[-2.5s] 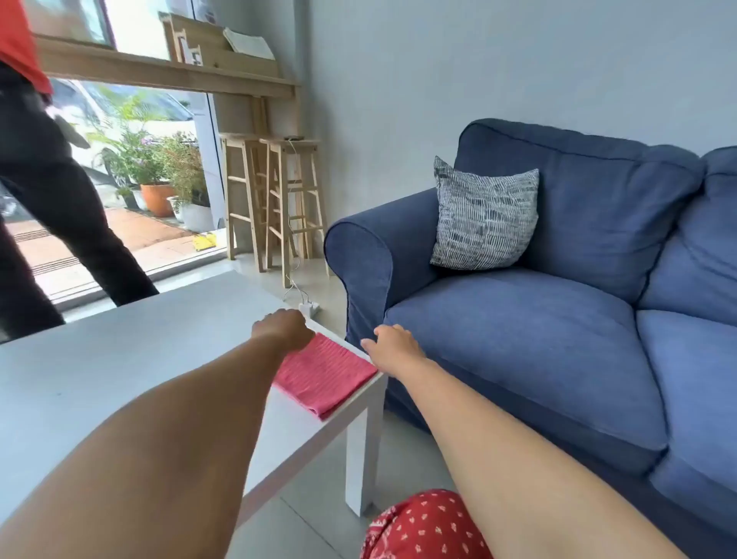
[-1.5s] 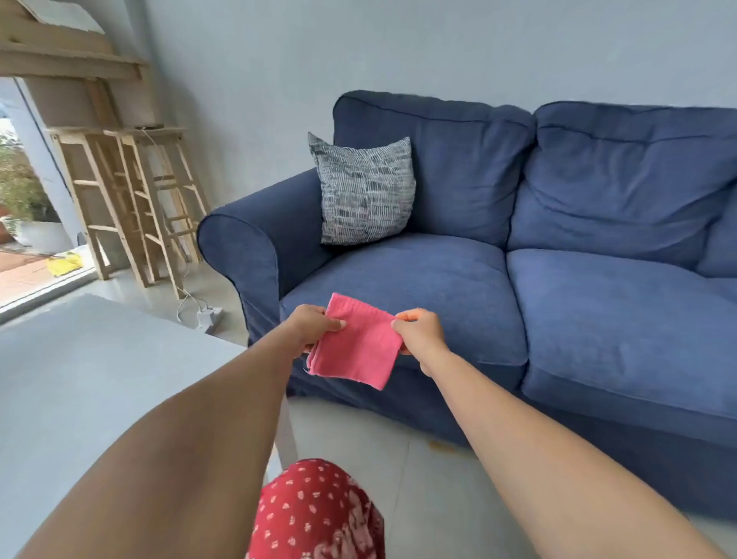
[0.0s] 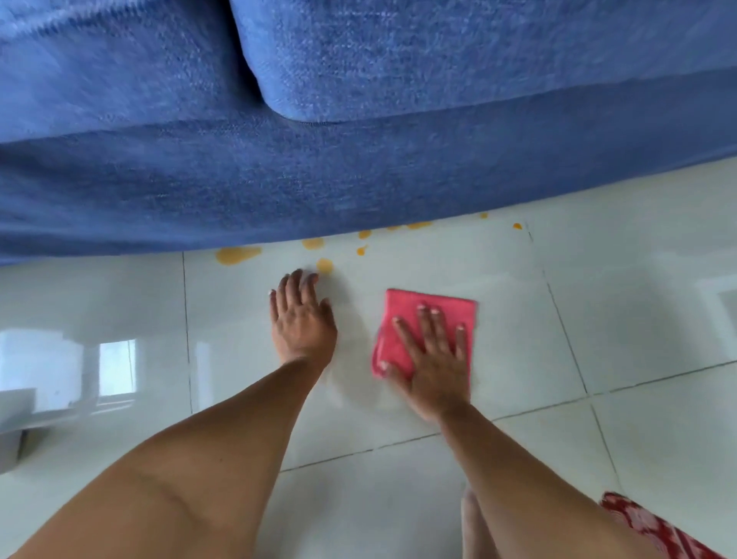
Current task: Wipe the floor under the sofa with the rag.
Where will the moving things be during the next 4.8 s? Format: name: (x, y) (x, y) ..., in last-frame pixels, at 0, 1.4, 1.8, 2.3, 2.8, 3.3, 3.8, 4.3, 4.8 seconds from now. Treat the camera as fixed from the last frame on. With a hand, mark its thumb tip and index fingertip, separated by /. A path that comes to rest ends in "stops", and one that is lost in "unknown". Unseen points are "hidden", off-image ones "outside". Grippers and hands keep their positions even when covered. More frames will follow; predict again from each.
pink rag: (426, 334) (476, 260) (374, 269) (371, 268) (353, 245) (350, 248) (355, 241) (317, 277) (273, 317)
left hand: (323, 301)/(311, 276) (309, 296)/(285, 268) (299, 299)/(278, 269) (299, 299)/(277, 270) (244, 310)/(213, 284) (244, 311)/(214, 286) (185, 321)/(150, 299) (173, 327)/(149, 300) (124, 341)/(108, 310)
right hand: (388, 365)/(402, 320) (447, 275)/(451, 244) (349, 296)/(345, 262) (344, 293)/(345, 259) (320, 252)/(330, 229) (310, 260)/(323, 233) (321, 251)/(338, 230) (299, 309)/(290, 279) (263, 356)/(243, 328)

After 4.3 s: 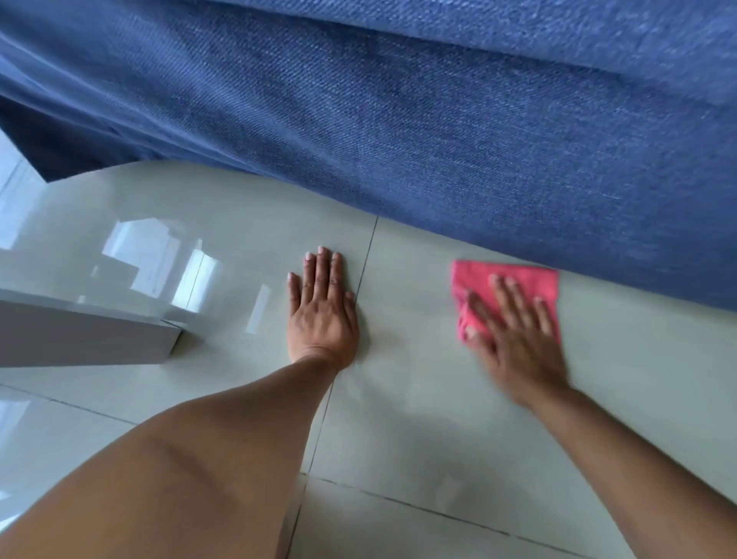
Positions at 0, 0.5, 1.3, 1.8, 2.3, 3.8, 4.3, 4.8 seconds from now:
pink rag: (507, 304) (441, 326) (466, 258) (544, 334) (552, 356) (693, 351) outside (736, 419)
left hand: (343, 291)/(330, 254) (297, 286)/(291, 248) (283, 286)/(266, 252) (326, 290)/(315, 253) (423, 313)/(414, 269) (521, 313)/(510, 269) (557, 324)/(542, 280) (556, 327)/(543, 283)
right hand: (475, 331)/(473, 293) (420, 364)/(408, 324) (430, 264)/(439, 235) (502, 358)/(509, 317) (520, 387)/(515, 342) (635, 335)/(666, 309) outside (690, 440)/(695, 394)

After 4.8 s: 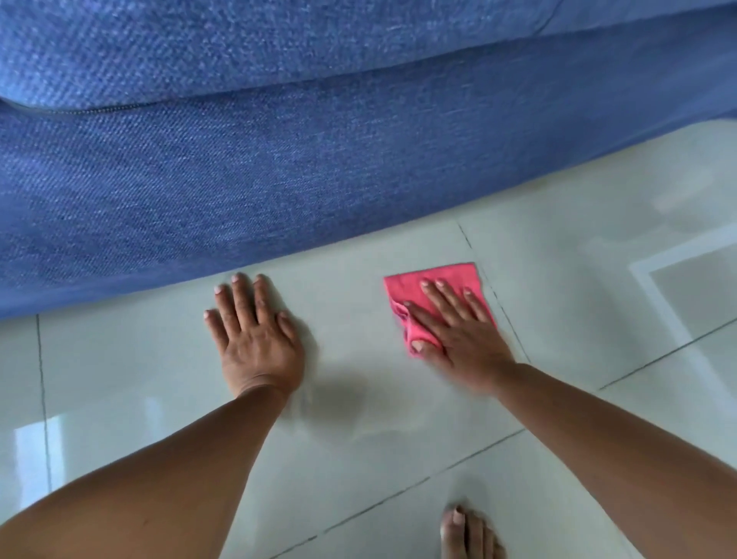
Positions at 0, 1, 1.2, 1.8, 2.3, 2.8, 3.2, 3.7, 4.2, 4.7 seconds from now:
pink rag: (439, 305) (388, 244) (268, 281) (293, 265) (325, 272) (232, 360) (142, 291) (212, 301) (238, 406) (289, 264)
left hand: (280, 316)/(253, 282) (147, 342)/(124, 309) (144, 344)/(121, 310) (143, 344)/(118, 309) (42, 396)/(7, 363) (35, 401)/(6, 365) (22, 403)/outside (21, 416)/outside (15, 413)/outside (78, 413)/(38, 386)
right hand: (418, 342)/(413, 301) (339, 245)/(367, 222) (225, 308)/(239, 270) (238, 275)/(271, 249) (276, 280)/(304, 252) (231, 416)/(204, 376) (83, 312)/(119, 283) (188, 340)/(184, 298) (234, 463)/(210, 421) (235, 267)/(269, 249)

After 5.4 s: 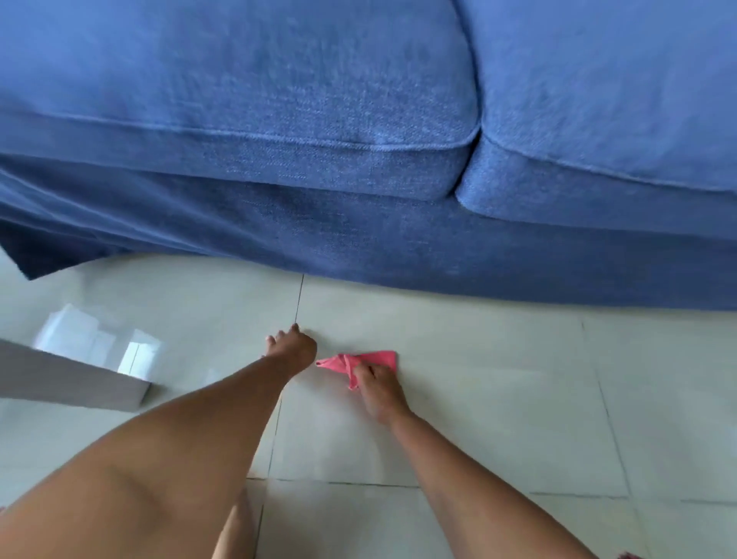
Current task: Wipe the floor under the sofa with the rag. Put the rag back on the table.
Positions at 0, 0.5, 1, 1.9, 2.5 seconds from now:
pink rag: (362, 367) (328, 360) hidden outside outside
left hand: (300, 342)/(294, 330) (286, 276)/(299, 307) unknown
right hand: (354, 360)/(341, 375) (376, 272)/(333, 301) unknown

